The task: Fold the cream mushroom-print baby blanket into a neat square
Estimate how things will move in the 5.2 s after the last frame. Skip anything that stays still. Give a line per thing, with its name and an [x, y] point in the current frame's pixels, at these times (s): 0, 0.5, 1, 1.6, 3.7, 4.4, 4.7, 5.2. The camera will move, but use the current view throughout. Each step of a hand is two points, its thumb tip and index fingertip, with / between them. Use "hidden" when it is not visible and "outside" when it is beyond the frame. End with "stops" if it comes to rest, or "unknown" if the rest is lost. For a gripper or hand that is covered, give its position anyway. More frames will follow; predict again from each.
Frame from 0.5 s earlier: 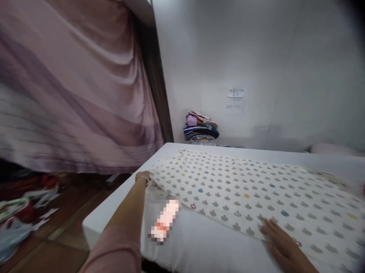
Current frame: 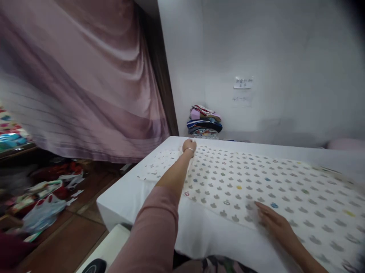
cream mushroom-print baby blanket: [251, 186] [284, 189] [284, 190] [294, 188] [275, 187] [261, 190] [261, 188] [257, 188]
left hand: [195, 143]/[195, 145] [364, 251]/[359, 246] [270, 219]/[279, 213] [236, 203]/[244, 202] [207, 184]/[210, 179] unknown
right hand: [261, 213]/[256, 205] outside/[329, 221] [342, 230]/[342, 229] outside outside outside [352, 218]/[351, 217] [318, 184]/[323, 186]

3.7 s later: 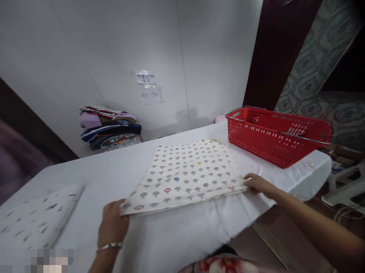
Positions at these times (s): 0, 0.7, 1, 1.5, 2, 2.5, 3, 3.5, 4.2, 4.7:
cream mushroom-print baby blanket: [188, 170] [183, 177] [182, 176] [181, 177] [180, 177] [184, 176] [182, 175] [188, 175] stops
right hand: [246, 185]/[244, 182] [238, 203]/[239, 199] [224, 164]/[224, 163] [211, 151]/[213, 151] [211, 145]/[211, 144] [218, 146]/[219, 143] [219, 158]/[220, 158] [225, 163]/[228, 163] [227, 161]/[227, 163] [237, 198]/[235, 199]

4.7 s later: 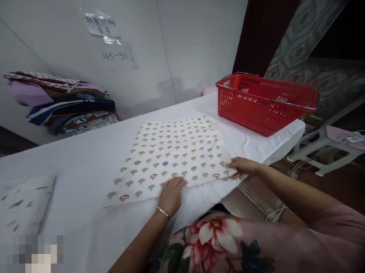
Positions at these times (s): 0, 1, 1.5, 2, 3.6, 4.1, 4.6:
cream mushroom-print baby blanket: [177, 152] [181, 153] [181, 152] [169, 161] [157, 186] [131, 135] [114, 99]
left hand: [176, 193]/[186, 182] [112, 205]/[118, 192] [110, 201]/[111, 191] [81, 206]/[83, 199] outside/[88, 262] unknown
right hand: [225, 167]/[223, 168] [229, 176]/[236, 184] unknown

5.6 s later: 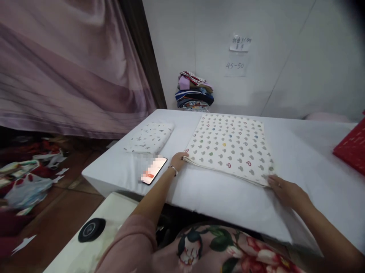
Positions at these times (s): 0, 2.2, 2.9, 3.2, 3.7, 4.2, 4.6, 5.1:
cream mushroom-print baby blanket: [230, 144] [231, 131] [228, 140] [229, 141] [230, 145] stops
left hand: [184, 159]/[188, 156] [197, 83]/[196, 86] [189, 147]/[192, 148] [187, 153]/[190, 153] [183, 162]/[187, 160] [183, 164]/[187, 162] [208, 169]/[210, 168] [221, 170]/[222, 169]
right hand: [270, 181]/[269, 178] [300, 91]/[300, 89] [273, 164]/[267, 163] [274, 174]/[269, 171] [277, 186]/[271, 181] [273, 192]/[266, 183] [260, 184]/[256, 180] [249, 177]/[244, 175]

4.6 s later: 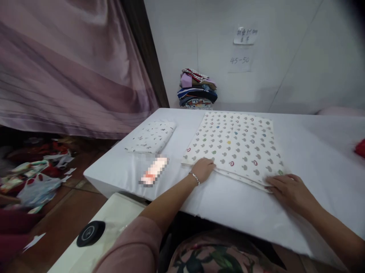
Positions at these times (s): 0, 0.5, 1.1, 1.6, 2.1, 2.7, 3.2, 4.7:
left hand: [212, 169]/[214, 169] [226, 170]/[227, 170] [221, 170]/[225, 172] [222, 174]/[228, 173] [223, 173]/[227, 172] [278, 186]/[273, 183] [273, 178]/[268, 184] [286, 186]/[286, 184]
right hand: [271, 187]/[266, 182] [258, 178]/[252, 177] [259, 182]/[257, 186] [265, 192]/[255, 182] [299, 177]/[296, 176] [289, 171]/[294, 181] [287, 174]/[294, 184] [296, 189]/[292, 189]

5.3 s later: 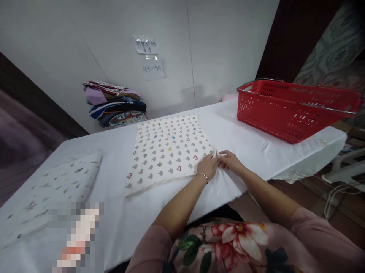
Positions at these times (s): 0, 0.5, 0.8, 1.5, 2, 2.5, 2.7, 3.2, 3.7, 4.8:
cream mushroom-print baby blanket: [169, 149] [169, 149] [169, 149] [169, 150] [168, 149] [170, 149] [170, 149] [171, 149] [170, 149] [179, 149]
left hand: [217, 163]/[218, 162] [213, 161]/[211, 156] [214, 161]/[213, 161] [216, 163]/[217, 164] [213, 159]/[215, 157] [215, 163]/[217, 165] [211, 166]/[216, 162] [205, 165]/[209, 163] [212, 167]/[213, 166] [211, 171]/[213, 169]

